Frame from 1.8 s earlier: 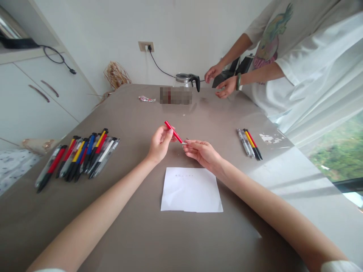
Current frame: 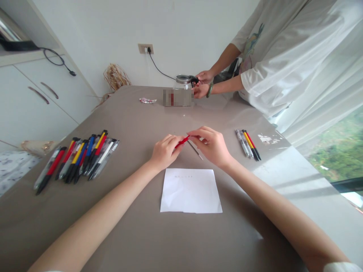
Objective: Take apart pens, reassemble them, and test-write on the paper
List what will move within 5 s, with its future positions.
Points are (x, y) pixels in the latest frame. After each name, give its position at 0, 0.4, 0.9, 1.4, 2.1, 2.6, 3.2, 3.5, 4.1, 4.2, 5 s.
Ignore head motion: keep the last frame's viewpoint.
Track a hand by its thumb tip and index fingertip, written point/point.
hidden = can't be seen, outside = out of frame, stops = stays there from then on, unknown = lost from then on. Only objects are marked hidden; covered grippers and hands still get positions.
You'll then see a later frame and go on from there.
red pen barrel: (181, 142) (182, 142) (182, 142) (181, 142) (181, 142) (175, 135) (175, 137) (176, 139) (180, 145) stops
thin ink refill: (196, 150) (196, 150) (196, 150) (196, 150) (196, 150) (196, 150) (195, 148) (197, 148) (205, 123) (206, 123) (192, 131)
left hand: (183, 146)/(185, 139) (183, 146)/(185, 140) (182, 146)/(185, 139) (182, 146)/(185, 139) (182, 145)/(184, 139) (177, 139)/(178, 129) (176, 139)/(175, 124) (178, 141)/(177, 129) (184, 148)/(186, 137) stops
right hand: (193, 137)/(187, 136) (195, 136)/(186, 131) (195, 136)/(188, 134) (194, 137)/(189, 137) (194, 138)/(187, 137) (198, 138)/(195, 139) (206, 154)/(204, 155) (202, 154)/(202, 155) (200, 131)/(198, 131) (200, 130)/(198, 131) (195, 137)/(190, 136)

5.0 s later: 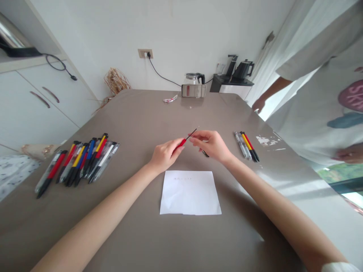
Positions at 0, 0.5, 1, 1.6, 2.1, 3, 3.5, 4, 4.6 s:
right hand: (194, 140)/(189, 139) (203, 143)/(204, 144) (203, 149)/(206, 151) (202, 152)/(203, 153) (203, 137)/(199, 137) (204, 133)/(199, 133) (202, 134)/(198, 134) (199, 139)/(194, 136) (205, 131)/(205, 135)

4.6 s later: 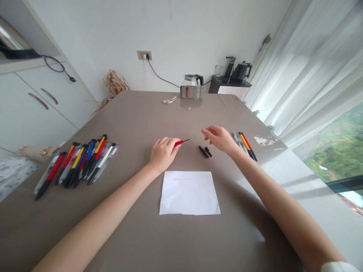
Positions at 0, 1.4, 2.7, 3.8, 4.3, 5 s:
black pen grip section: (203, 151) (204, 130) (185, 137) (188, 145) stops
right hand: (204, 132)/(204, 136) (210, 127)/(210, 128) (190, 135)/(189, 137) (198, 143)/(196, 146) (196, 148)/(194, 148) (195, 148)/(194, 151)

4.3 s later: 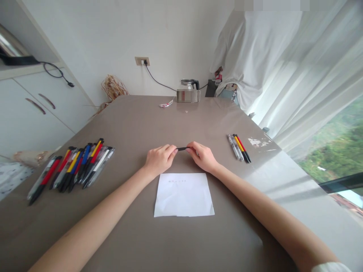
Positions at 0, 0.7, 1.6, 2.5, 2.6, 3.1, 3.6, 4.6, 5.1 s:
red pen barrel: (173, 150) hidden hidden hidden hidden hidden hidden (170, 143) (178, 142)
black pen grip section: (182, 149) (182, 150) (182, 151) (182, 151) (182, 149) (182, 150) (183, 151) (160, 138) (158, 139)
left hand: (176, 152)/(176, 151) (177, 153)/(175, 151) (179, 154)/(177, 150) (178, 154)/(177, 151) (177, 153)/(176, 151) (176, 154)/(181, 149) (177, 155)/(181, 148) (169, 143)/(166, 140) (170, 144)/(167, 140)
right hand: (190, 150)/(188, 151) (190, 150)/(189, 153) (189, 150)/(188, 153) (189, 151)/(188, 155) (189, 151)/(186, 150) (190, 150)/(188, 153) (189, 147)/(194, 157) (194, 143)/(193, 142) (193, 144)/(195, 144)

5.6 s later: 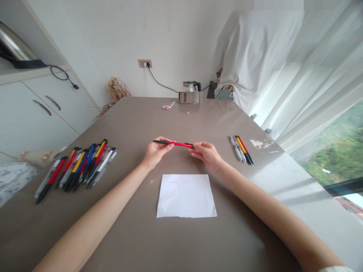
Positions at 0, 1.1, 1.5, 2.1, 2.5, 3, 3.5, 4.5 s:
red pen barrel: (180, 144) (182, 147) (182, 145) (211, 158) (225, 147) (217, 177) (216, 167) (215, 166)
black pen grip section: (162, 142) (164, 144) (163, 144) (185, 152) (199, 139) (200, 175) (199, 177) (198, 178)
black pen clip cap: (190, 144) (190, 147) (188, 145) (225, 161) (241, 152) (236, 179) (230, 159) (228, 158)
left hand: (174, 146)/(171, 143) (176, 149)/(173, 145) (176, 148)/(173, 145) (194, 157)/(195, 150) (216, 222)/(205, 192) outside/(210, 200) outside/(211, 202) outside/(211, 202)
right hand: (194, 145)/(196, 146) (194, 146)/(194, 148) (193, 146)/(193, 145) (196, 144)/(187, 143) (209, 134)/(197, 137) (195, 174)/(199, 174) (197, 175)/(202, 179) (198, 176)/(202, 180)

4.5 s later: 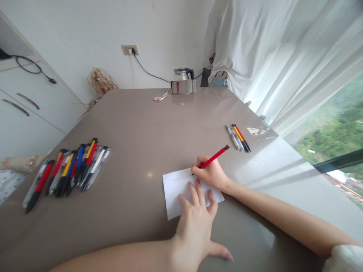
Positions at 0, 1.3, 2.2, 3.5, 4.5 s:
red pen barrel: (214, 157) (214, 157) (214, 157) (208, 162) (215, 140)
black pen grip section: (197, 170) (199, 169) (199, 169) (212, 141) (224, 129)
black pen clip cap: (227, 147) (227, 147) (226, 146) (205, 177) (209, 147)
right hand: (197, 169)/(202, 172) (197, 168)/(203, 171) (198, 169)/(203, 171) (212, 146)/(212, 140) (225, 131)/(226, 124)

